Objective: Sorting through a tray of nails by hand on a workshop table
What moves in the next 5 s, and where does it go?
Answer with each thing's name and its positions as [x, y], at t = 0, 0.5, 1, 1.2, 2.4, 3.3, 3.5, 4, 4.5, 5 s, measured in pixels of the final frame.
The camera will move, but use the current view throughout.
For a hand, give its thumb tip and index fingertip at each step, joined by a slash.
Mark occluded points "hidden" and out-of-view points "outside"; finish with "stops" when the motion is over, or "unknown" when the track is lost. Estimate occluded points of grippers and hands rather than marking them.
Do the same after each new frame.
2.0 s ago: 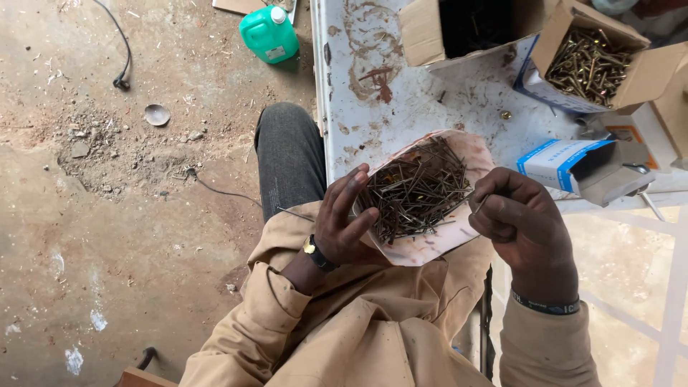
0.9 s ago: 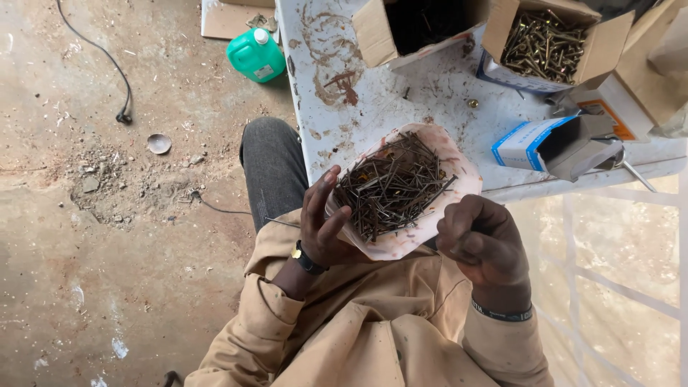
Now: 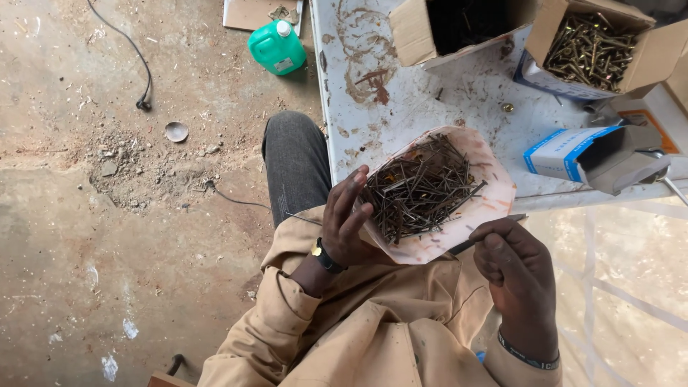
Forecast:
pale pink plastic tray of nails: [432, 195] [430, 193] [435, 195] [439, 194] [451, 193] [444, 199] [446, 201] [438, 201] [443, 200] [447, 200]
left hand: [395, 262]/[368, 207] [401, 265]/[361, 200] [401, 265]/[366, 201] [377, 259]/[370, 201] [418, 203]/[426, 203] [405, 224]/[398, 219] [432, 201]/[465, 176] [411, 248]/[423, 233] [434, 264]/[412, 251] [437, 226]/[425, 229]
right hand: [490, 237]/[473, 236] [486, 235]/[470, 234] [490, 235]/[473, 233] [511, 240]/[494, 240] [509, 224]/[511, 203] [511, 221]/[509, 198] [509, 221]/[508, 198] [505, 225]/[507, 200] [512, 218]/[509, 191] [516, 216]/[509, 189]

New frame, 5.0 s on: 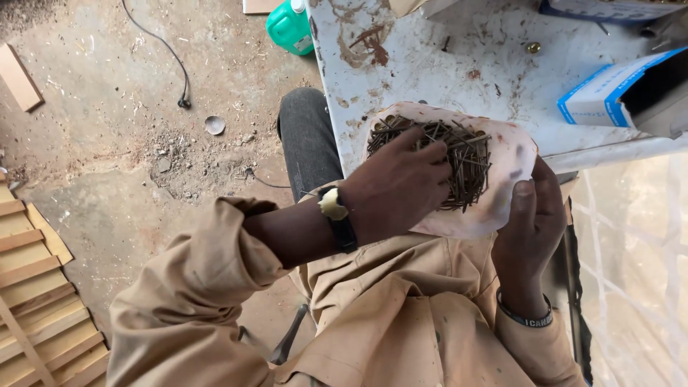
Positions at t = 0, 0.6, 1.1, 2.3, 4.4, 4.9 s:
pale pink plastic tray of nails: [449, 170] [448, 171] [446, 169] [443, 170] [428, 189] [425, 182]
left hand: [442, 199]/[430, 203] [469, 166]/[460, 170] [470, 170]/[470, 175] [465, 164]/[460, 173] [366, 208]/[346, 148] [345, 195]/[347, 143]

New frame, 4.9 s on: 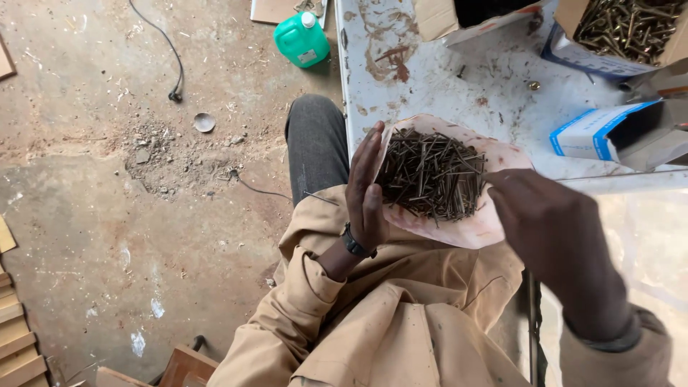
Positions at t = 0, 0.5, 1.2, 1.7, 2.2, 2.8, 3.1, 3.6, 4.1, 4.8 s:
pale pink plastic tray of nails: [449, 181] [444, 177] [452, 183] [455, 184] [448, 183] [436, 178] stops
right hand: [495, 187]/[484, 176] [463, 177]/[461, 174] [451, 174]/[458, 175] [453, 175]/[459, 178] [458, 163]/[463, 159] [482, 179]/[477, 187] [464, 182]/[467, 184] [479, 172]/[477, 168] [450, 170]/[454, 164] [463, 179]/[464, 177]

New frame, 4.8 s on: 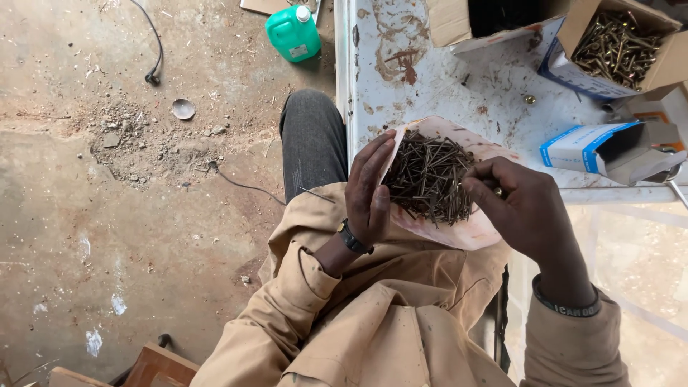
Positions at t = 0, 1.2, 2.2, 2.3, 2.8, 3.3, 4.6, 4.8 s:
handful of brass dome-head tacks: [498, 191] hidden hidden hidden hidden [538, 203] [499, 181] [493, 178]
left hand: [380, 187]/[391, 145] [405, 150]/[430, 113] [395, 180]/[402, 142] [394, 180]/[400, 143] [394, 180]/[399, 143] [401, 181]/[406, 146] stops
right hand: [469, 184]/[470, 181] [476, 178]/[477, 166] [471, 156]/[468, 156] [471, 155]/[470, 156] [459, 159]/[463, 157] [537, 203]/[531, 204] [483, 155]/[471, 165] [503, 178]/[500, 181]

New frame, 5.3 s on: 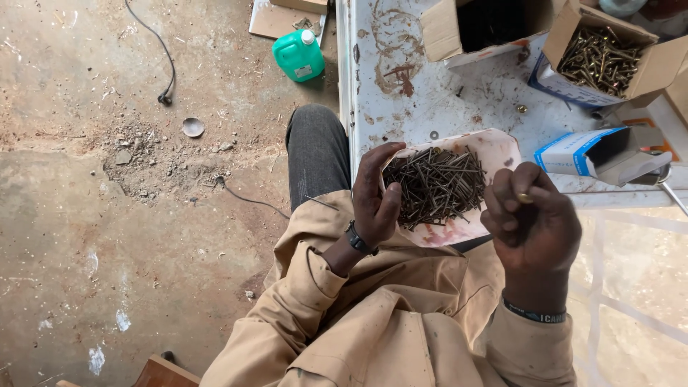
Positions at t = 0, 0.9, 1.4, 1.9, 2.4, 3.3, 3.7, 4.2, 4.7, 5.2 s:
handful of brass dome-head tacks: [523, 196] [459, 160] [524, 197] [462, 189] [456, 196] [472, 210] [467, 212] [464, 216] [457, 220] [459, 222]
left hand: [394, 181]/[399, 149] [387, 182]/[393, 147] [393, 182]/[399, 148] [390, 181]/[397, 146] [393, 179]/[400, 144] [465, 231]/[481, 220] [458, 238]/[469, 228] [452, 233]/[468, 221] [454, 249]/[456, 230] [444, 240]/[458, 225]
right hand: [520, 197]/[520, 199] [447, 148]/[450, 152] [528, 183]/[516, 191] [500, 174]/[473, 150] [499, 181]/[460, 162] [526, 204]/[465, 174] [520, 212]/[459, 180] [519, 216]/[457, 181] [507, 215]/[444, 188] [514, 220]/[451, 191]

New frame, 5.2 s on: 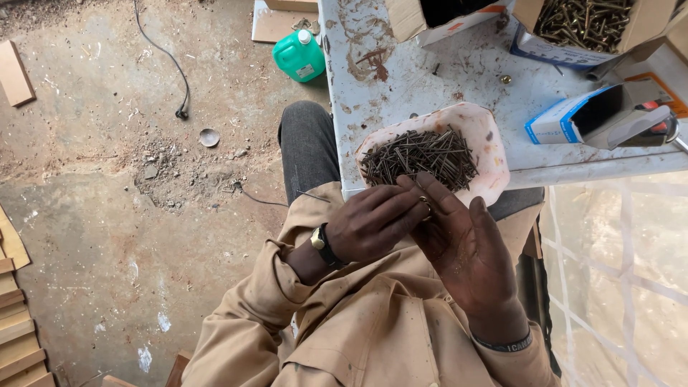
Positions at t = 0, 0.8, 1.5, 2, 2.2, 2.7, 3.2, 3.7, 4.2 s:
handful of brass dome-head tacks: [425, 204] [419, 210] [427, 217] [425, 216] [422, 213] [359, 170] hidden hidden hidden
left hand: [410, 225]/[424, 208] [414, 208]/[421, 202] [420, 215]/[427, 215] [419, 213]/[425, 215] [414, 214]/[422, 210] [354, 170]/[362, 169] [418, 174]/[424, 171] [431, 231]/[430, 191] [390, 221]/[390, 214]
right hand: [478, 197]/[419, 174] [428, 224]/[437, 203] [433, 229]/[442, 209] [429, 230]/[439, 206] [428, 228]/[439, 205] [462, 193]/[462, 183] [455, 158]/[416, 146] [470, 159]/[452, 167] [496, 111]/[490, 108]

